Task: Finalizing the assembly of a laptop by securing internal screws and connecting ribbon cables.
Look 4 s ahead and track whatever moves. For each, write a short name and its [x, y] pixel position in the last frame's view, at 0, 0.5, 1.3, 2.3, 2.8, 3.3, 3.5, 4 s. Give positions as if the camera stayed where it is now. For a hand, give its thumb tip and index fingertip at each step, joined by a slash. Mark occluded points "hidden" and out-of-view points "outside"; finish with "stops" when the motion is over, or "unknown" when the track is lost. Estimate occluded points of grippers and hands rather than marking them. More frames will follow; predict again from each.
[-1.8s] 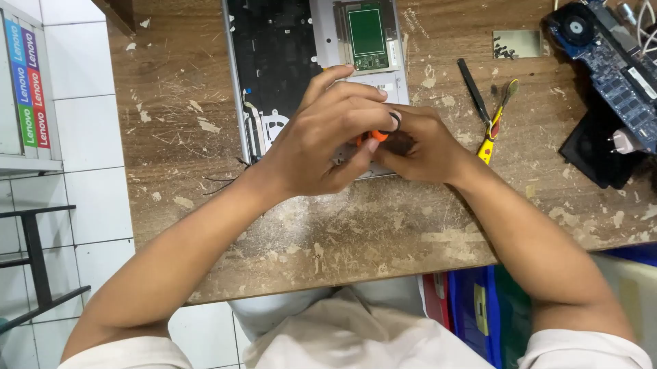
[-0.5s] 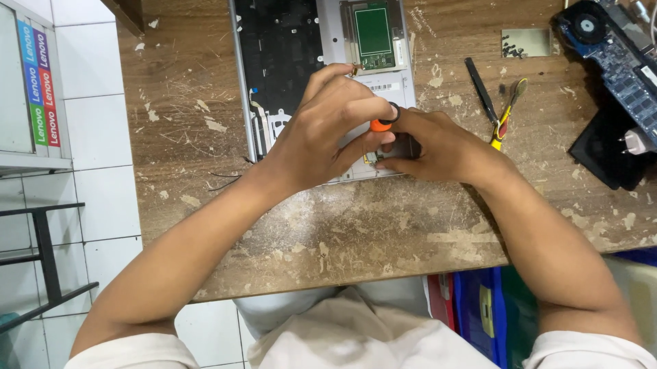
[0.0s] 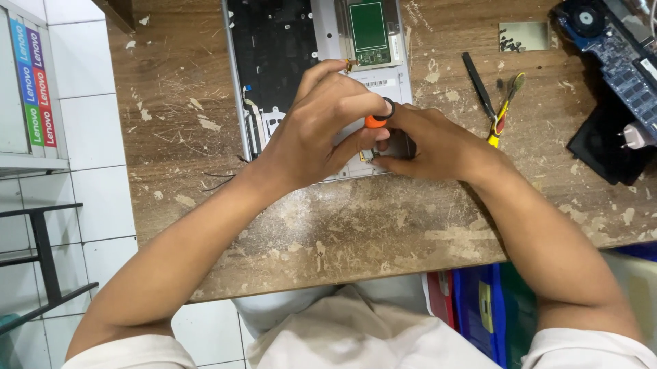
orange and black screwdriver: [376, 122] [376, 123] [378, 124] [374, 124] [374, 125] [370, 128] [372, 136] [379, 140]
left hand: [384, 131]/[384, 113] [383, 130]/[385, 113] [383, 129]/[385, 119] [387, 133]/[383, 118] [382, 130]/[382, 120] [387, 135]/[379, 116] [392, 151]/[385, 133] [381, 144]/[393, 136]
right hand: [380, 162]/[377, 139] [378, 169]/[385, 135] [370, 163]/[373, 130] [360, 159]/[374, 147] [363, 158]/[373, 146] [365, 157]/[371, 142] [379, 149]/[384, 149] [376, 142]/[388, 148]

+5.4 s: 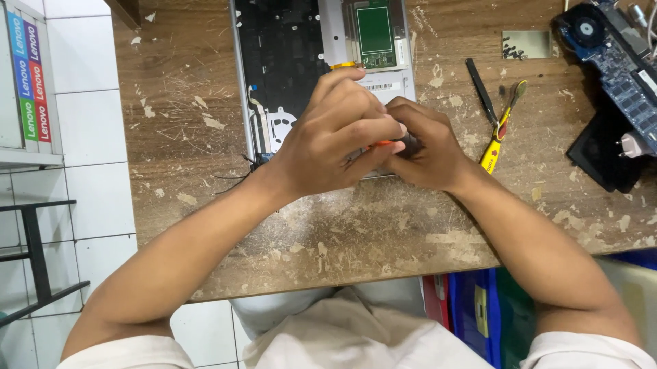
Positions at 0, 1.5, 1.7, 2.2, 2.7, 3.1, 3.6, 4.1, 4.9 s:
orange and black screwdriver: [384, 144] [376, 136] [382, 133] [378, 136] [382, 133] [377, 130] [377, 133] [375, 132] [386, 125]
left hand: [399, 141]/[396, 136] [394, 143]/[394, 127] [390, 136]/[397, 131] [392, 136]/[393, 133] [393, 134]/[393, 128] [378, 129]/[389, 124] [375, 141]/[389, 130] [397, 144]/[383, 119] [386, 128]/[398, 116]
right hand: [374, 146]/[379, 132] [372, 141]/[368, 124] [371, 139]/[376, 134] [370, 142]/[375, 140] [372, 148]/[370, 140] [374, 141]/[372, 138] [377, 141]/[369, 136] stops

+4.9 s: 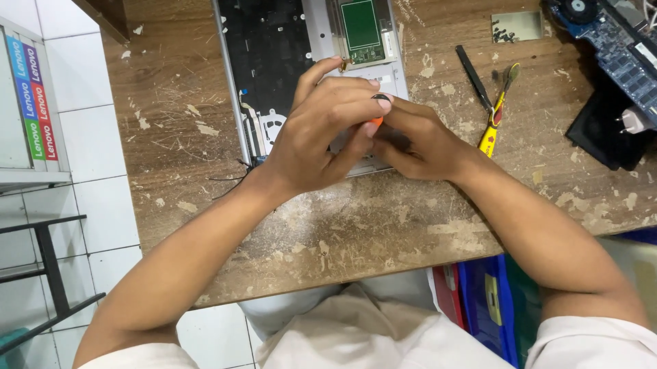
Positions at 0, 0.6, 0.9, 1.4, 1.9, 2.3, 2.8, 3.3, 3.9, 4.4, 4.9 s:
orange and black screwdriver: [376, 120] [372, 123] [368, 118] [364, 115] [371, 110] [381, 95] [382, 92] [383, 90] [384, 90] [388, 86] [394, 82]
left hand: [374, 123]/[385, 110] [383, 128]/[383, 116] [380, 137]/[373, 108] [372, 125]/[370, 103] [356, 120]/[373, 90] [349, 127]/[363, 107] [361, 151]/[369, 109] [355, 155]/[371, 108] [355, 154]/[370, 107] [354, 156]/[369, 111] [352, 140]/[363, 122]
right hand: [371, 136]/[359, 129] [365, 145]/[361, 134] [368, 134]/[369, 123] [361, 132]/[364, 127] [364, 133]/[363, 121] [374, 124]/[378, 113] [375, 122]/[379, 109] [375, 122]/[380, 109] [375, 123]/[379, 113] [378, 119]/[383, 112] [380, 116]/[391, 101]

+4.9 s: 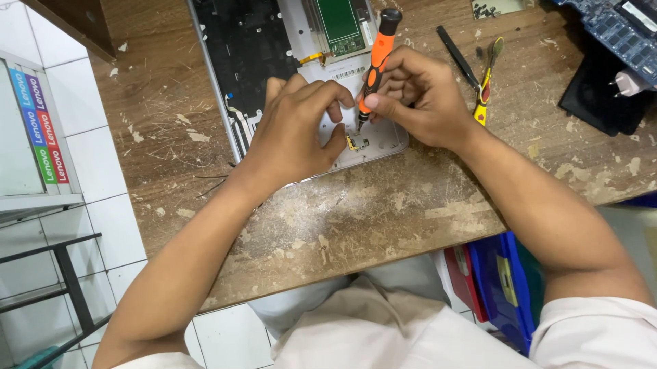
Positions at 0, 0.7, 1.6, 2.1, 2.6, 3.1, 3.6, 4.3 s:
left hand: [340, 131]/[349, 112] [351, 131]/[345, 133] [299, 111]/[297, 123] [299, 114]/[298, 126] [306, 117]/[300, 134] [305, 118]/[300, 139] [306, 117]/[300, 138] [348, 142]/[344, 126]
right hand: [366, 104]/[375, 88] [370, 95]/[380, 74] [370, 92]/[374, 71] [368, 96]/[371, 72] [369, 97]/[372, 74] [368, 98]/[372, 73] [367, 102]/[375, 79] [367, 100]/[390, 84]

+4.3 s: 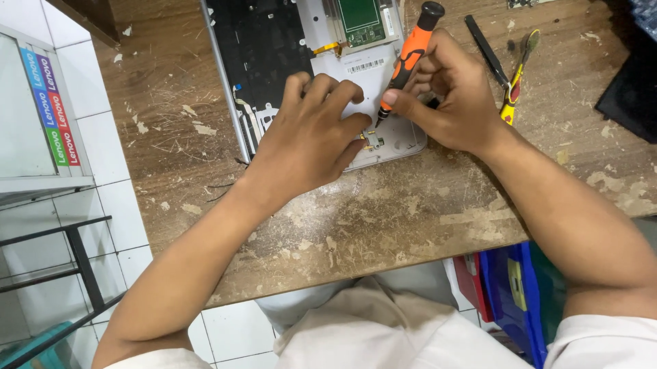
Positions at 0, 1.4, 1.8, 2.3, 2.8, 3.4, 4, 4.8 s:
orange and black screwdriver: [404, 64] [430, 70] [427, 75] [424, 78] [426, 73] stops
yellow toothbrush: [515, 83] [515, 83] [515, 83] [515, 83] [515, 83] [509, 106] [527, 77] [461, 105]
black tweezers: [487, 50] [487, 50] [487, 50] [487, 50] [487, 50] [487, 50] [482, 54] [472, 45]
small silver metal bracket: [373, 138] hidden hidden [378, 127] [379, 125] [381, 128] hidden hidden
left hand: [363, 141]/[360, 124] [350, 131]/[372, 133] [348, 129]/[377, 128] [354, 123]/[375, 117] [375, 123]/[373, 121] [385, 145]/[382, 133] [382, 144]/[384, 132] [368, 107]/[376, 84]
right hand: [386, 97]/[412, 79] [435, 97]/[436, 49] [433, 100]/[435, 57] [413, 100]/[423, 61] [464, 80]/[457, 79] [491, 79]/[532, 58] [498, 94]/[531, 47] [432, 112]/[421, 110]

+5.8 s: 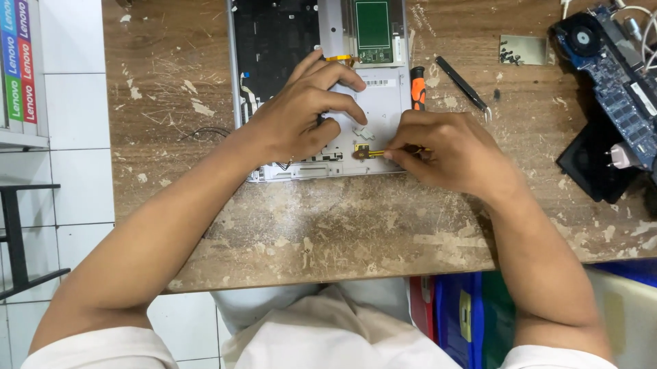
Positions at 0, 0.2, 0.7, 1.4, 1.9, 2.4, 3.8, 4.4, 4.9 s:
yellow toothbrush: [396, 153] [394, 151] [400, 152] [398, 142] [411, 131] [406, 142] [402, 151] [400, 149] [409, 148]
right hand: [389, 152]/[387, 156] [386, 153]/[388, 153] [390, 158]/[390, 155] [387, 146]/[388, 142] [410, 137]/[402, 128] [408, 147]/[404, 142] [403, 159]/[401, 155] [399, 157]/[396, 151] [411, 159]/[405, 152]

